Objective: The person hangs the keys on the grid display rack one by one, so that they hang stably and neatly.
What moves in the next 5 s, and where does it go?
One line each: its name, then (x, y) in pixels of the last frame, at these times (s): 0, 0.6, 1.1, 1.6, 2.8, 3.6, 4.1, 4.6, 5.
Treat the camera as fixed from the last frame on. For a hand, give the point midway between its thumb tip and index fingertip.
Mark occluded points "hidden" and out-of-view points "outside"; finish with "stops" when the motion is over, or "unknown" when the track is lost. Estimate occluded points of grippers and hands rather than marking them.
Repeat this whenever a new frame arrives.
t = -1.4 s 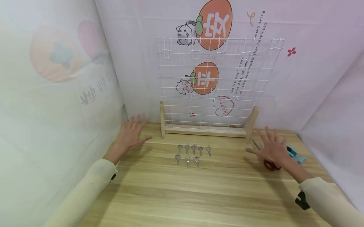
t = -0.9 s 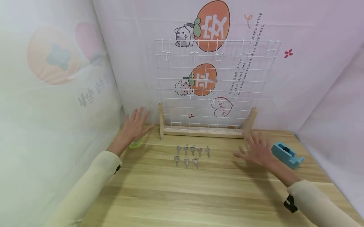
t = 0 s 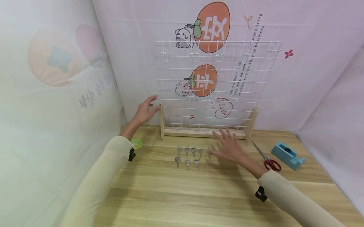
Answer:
silver key with ring: (179, 151) (179, 151) (179, 151) (179, 150) (179, 140) (177, 115) (169, 85) (164, 66) (163, 67)
right hand: (215, 142) (195, 140) (184, 143) (181, 145) (182, 138) (180, 107) (173, 75) (168, 55) (167, 55)

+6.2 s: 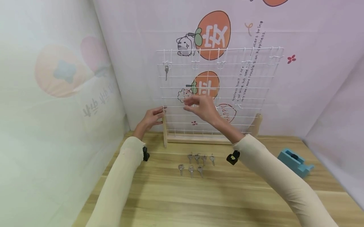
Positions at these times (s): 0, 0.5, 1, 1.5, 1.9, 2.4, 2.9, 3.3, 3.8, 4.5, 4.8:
silver key with ring: (190, 158) (190, 158) (190, 158) (190, 158) (190, 158) (192, 157) (191, 145) (192, 128) (192, 104) (194, 79) (195, 74)
right hand: (187, 105) (192, 124) (195, 140) (195, 150) (193, 153) (195, 149) (195, 140) (196, 124) (198, 98) (203, 72) (204, 66)

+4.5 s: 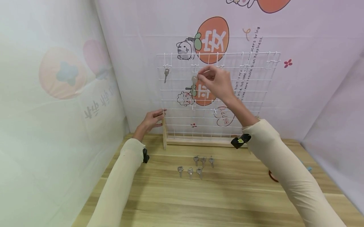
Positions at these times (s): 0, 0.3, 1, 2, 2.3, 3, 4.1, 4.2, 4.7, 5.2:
silver key with ring: (194, 82) (194, 77) (193, 72) stops
right hand: (202, 76) (203, 70) (200, 64) (203, 67) (203, 75) (202, 100) (203, 134) (204, 137) (203, 149) (201, 155)

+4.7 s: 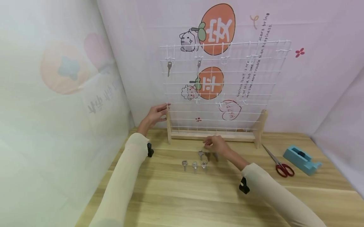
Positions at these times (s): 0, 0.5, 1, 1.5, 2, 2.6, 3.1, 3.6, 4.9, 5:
silver key with ring: (201, 154) (201, 155) (202, 152) (203, 139) (203, 124) (208, 110) (216, 87) (227, 68) stops
right hand: (208, 144) (206, 150) (205, 145) (206, 132) (207, 117) (212, 102) (222, 76) (235, 54) (227, 86) (226, 93)

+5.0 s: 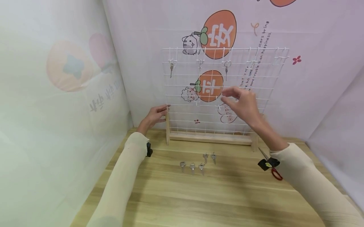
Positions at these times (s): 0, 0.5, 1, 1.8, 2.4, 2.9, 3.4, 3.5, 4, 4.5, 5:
silver key with ring: (206, 157) (206, 157) (206, 157) (206, 157) (206, 156) (211, 146) (218, 130) (220, 128) (229, 116) (239, 98) (256, 73)
right hand: (226, 96) (219, 120) (217, 133) (213, 151) (211, 152) (214, 142) (222, 127) (224, 123) (234, 109) (246, 90) (264, 64)

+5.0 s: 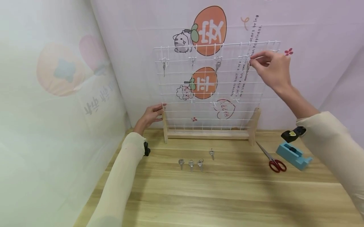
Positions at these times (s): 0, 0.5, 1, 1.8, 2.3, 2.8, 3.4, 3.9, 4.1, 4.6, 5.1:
silver key with ring: (212, 154) (212, 154) (212, 154) (212, 154) (212, 154) (212, 154) (212, 153) (214, 153) (216, 149) (223, 145) (234, 133)
right hand: (255, 59) (258, 53) (259, 59) (240, 100) (227, 121) (220, 139) (215, 149) (218, 148) (220, 147) (227, 141) (239, 127)

